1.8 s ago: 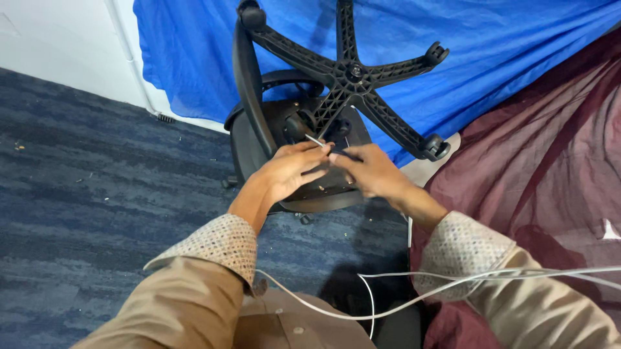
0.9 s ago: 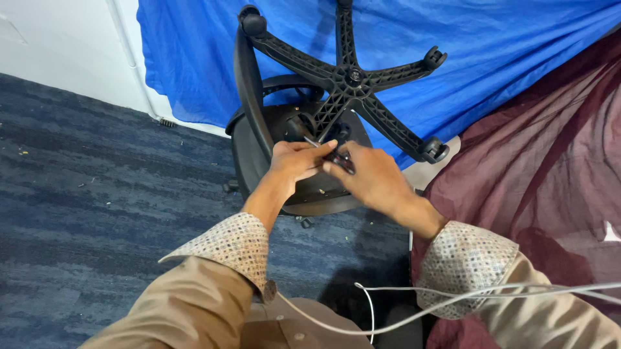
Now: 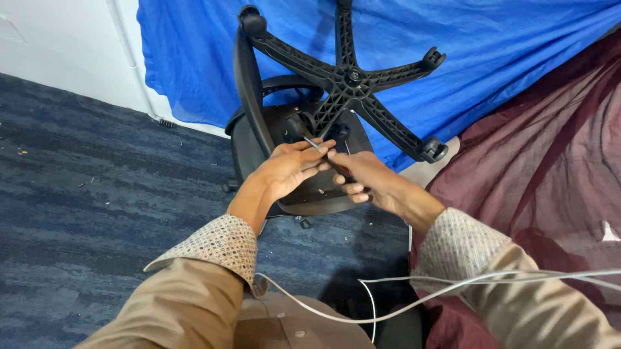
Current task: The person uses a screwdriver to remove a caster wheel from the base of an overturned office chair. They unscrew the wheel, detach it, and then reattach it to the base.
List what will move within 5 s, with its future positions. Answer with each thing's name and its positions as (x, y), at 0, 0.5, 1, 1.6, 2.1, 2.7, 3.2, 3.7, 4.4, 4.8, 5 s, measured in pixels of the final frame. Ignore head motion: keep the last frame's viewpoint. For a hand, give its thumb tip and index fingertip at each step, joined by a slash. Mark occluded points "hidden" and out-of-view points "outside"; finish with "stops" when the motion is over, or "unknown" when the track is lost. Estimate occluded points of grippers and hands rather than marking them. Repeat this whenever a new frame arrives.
left hand: (321, 146)/(327, 142) (320, 139)/(329, 141) (326, 137)/(328, 148) (323, 138)/(327, 144) (329, 142)/(320, 153) (328, 146)/(318, 159) (327, 150)/(317, 162) (331, 148)/(324, 159) (327, 147)/(316, 160) (321, 149)/(325, 149) (325, 148)/(315, 159)
right hand: (327, 152)/(319, 169) (332, 158)/(338, 172) (330, 168)/(332, 156) (326, 164)/(332, 154) (333, 168)/(343, 159) (328, 167)/(339, 158) (333, 183)/(343, 162) (326, 167)/(338, 163) (328, 175)/(337, 154) (330, 156)/(322, 177) (331, 178)/(342, 160)

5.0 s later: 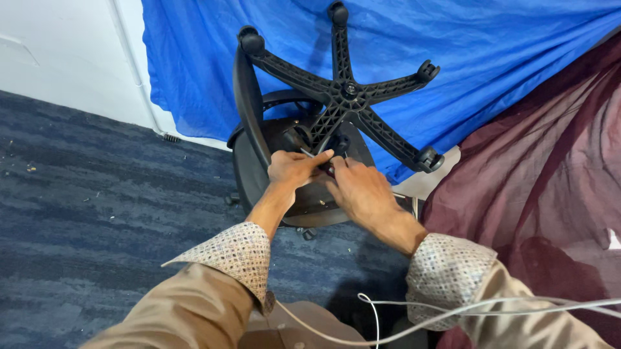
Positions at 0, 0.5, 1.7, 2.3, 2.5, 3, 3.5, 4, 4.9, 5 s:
red and black screwdriver: (326, 167) (330, 164) (329, 167) (333, 166) (328, 165) (332, 166) (335, 165) (343, 169) (334, 166) (336, 165)
black caster wheel: (296, 138) (296, 138) (296, 138) (296, 138) (296, 138) (296, 138) (302, 139) (306, 135) (302, 154) (303, 158)
left hand: (324, 156)/(315, 167) (327, 156)/(322, 165) (328, 155)/(321, 166) (330, 155)/(326, 164) (328, 155)/(317, 168) (333, 151)/(324, 165) (306, 141)/(302, 121) (313, 128)/(308, 115) (309, 146)/(302, 134) (306, 140)/(303, 135)
right hand: (330, 186)/(340, 168) (325, 176)/(338, 171) (320, 175)/(335, 170) (331, 168)/(337, 182) (330, 181)/(342, 168) (321, 175)/(333, 166) (338, 174)/(335, 183) (345, 181)/(347, 171) (335, 180)/(334, 162) (335, 174)/(335, 159)

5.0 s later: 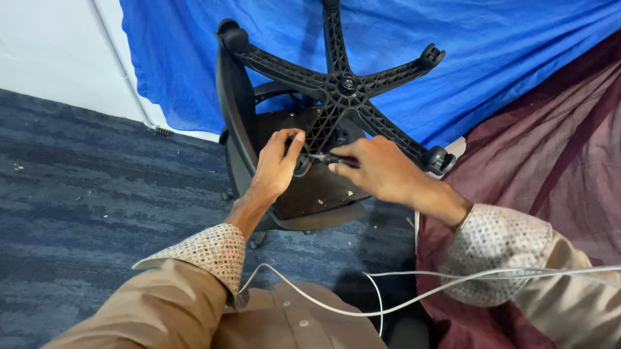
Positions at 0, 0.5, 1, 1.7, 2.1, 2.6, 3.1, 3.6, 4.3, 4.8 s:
red and black screwdriver: (332, 159) (329, 166) (327, 171) (332, 172) (328, 166) (328, 165) (329, 162) (330, 157) (332, 156) (336, 157)
black caster wheel: (297, 152) (293, 155) (288, 152) (290, 141) stops
left hand: (302, 135)/(299, 130) (296, 136)/(294, 136) (300, 133)/(300, 132) (316, 155)/(326, 155) (328, 153)/(321, 168) (325, 154)/(325, 161) (323, 149)/(331, 150) (325, 150)/(329, 153) (324, 150)/(332, 144) (332, 146)/(331, 158)
right hand: (330, 168)/(331, 152) (327, 180)/(338, 161) (334, 167)/(325, 184) (328, 162)/(323, 184) (329, 181)/(346, 168) (322, 166)/(335, 187) (336, 153)/(334, 169) (325, 163)/(331, 175) (330, 152)/(327, 174) (329, 164)/(342, 164)

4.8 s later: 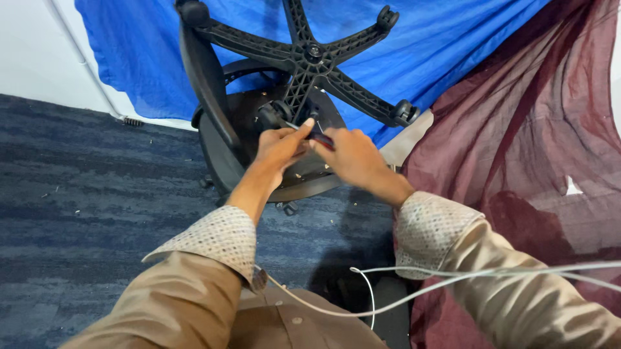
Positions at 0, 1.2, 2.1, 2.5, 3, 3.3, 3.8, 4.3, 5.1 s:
red and black screwdriver: (315, 137) (326, 137) (326, 144) (322, 141) (326, 141) (325, 142) (322, 134) (322, 135) (320, 140)
left hand: (311, 126)/(310, 139) (323, 129)/(318, 138) (317, 133)/(321, 130) (323, 126)/(319, 140) (321, 129)/(315, 139) (316, 132)/(323, 131) (317, 125)/(321, 133) (320, 123)/(314, 134) (317, 123)/(321, 136)
right hand: (309, 143)/(321, 144) (326, 148)/(341, 137) (331, 134)/(322, 156) (321, 153)/(338, 142) (323, 143)/(339, 145) (329, 134)/(319, 155) (320, 142)/(331, 144) (323, 159)/(337, 134) (324, 147)/(323, 153)

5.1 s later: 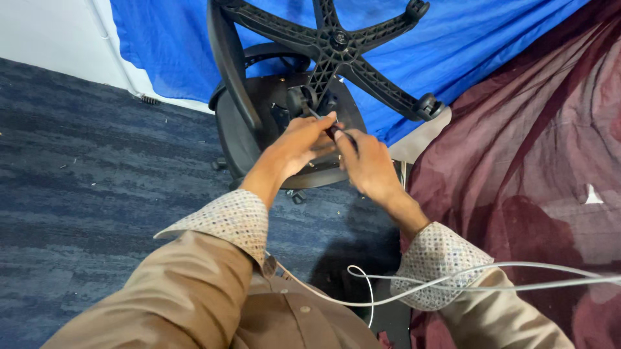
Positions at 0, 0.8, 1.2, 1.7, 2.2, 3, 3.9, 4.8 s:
red and black screwdriver: (336, 131) (336, 134) (337, 130) (341, 130) (342, 129) (340, 130) (340, 130) (321, 65)
black caster wheel: (301, 100) (301, 100) (301, 100) (301, 100) (301, 100) (301, 100) (301, 100) (292, 113)
left hand: (334, 113)/(337, 126) (328, 120)/(334, 117) (334, 116)/(333, 126) (339, 119)/(334, 127) (338, 117)/(333, 127) (337, 116)/(334, 129) (331, 114)/(324, 131) (287, 92)/(294, 93)
right hand: (340, 138)/(338, 145) (349, 125)/(335, 141) (333, 138)/(342, 131) (341, 137)/(349, 137) (346, 132)/(351, 138) (339, 141)/(349, 135) (352, 122)/(335, 143) (317, 68)/(322, 47)

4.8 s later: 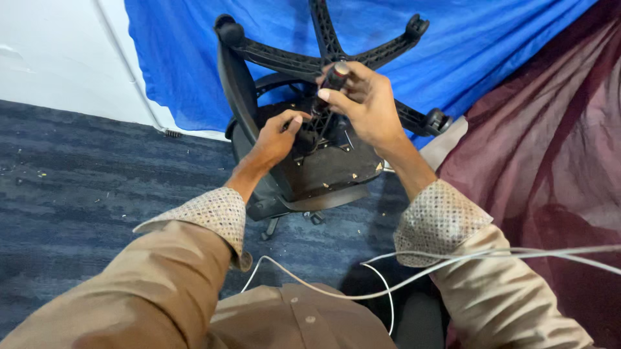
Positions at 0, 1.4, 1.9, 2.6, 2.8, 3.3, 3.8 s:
black caster wheel: (303, 139) (317, 176) stops
left hand: (300, 118)/(306, 117) (331, 97)/(331, 96) (337, 104)/(325, 103) (327, 100)/(320, 103) (317, 98)/(328, 109) (341, 116)/(327, 116) (339, 109)/(326, 105)
right hand: (323, 95)/(326, 75) (325, 73)/(336, 57) (321, 80)/(346, 70) (316, 83)/(345, 73) (326, 79)/(322, 68) (317, 88)/(335, 74) (321, 87)/(329, 73)

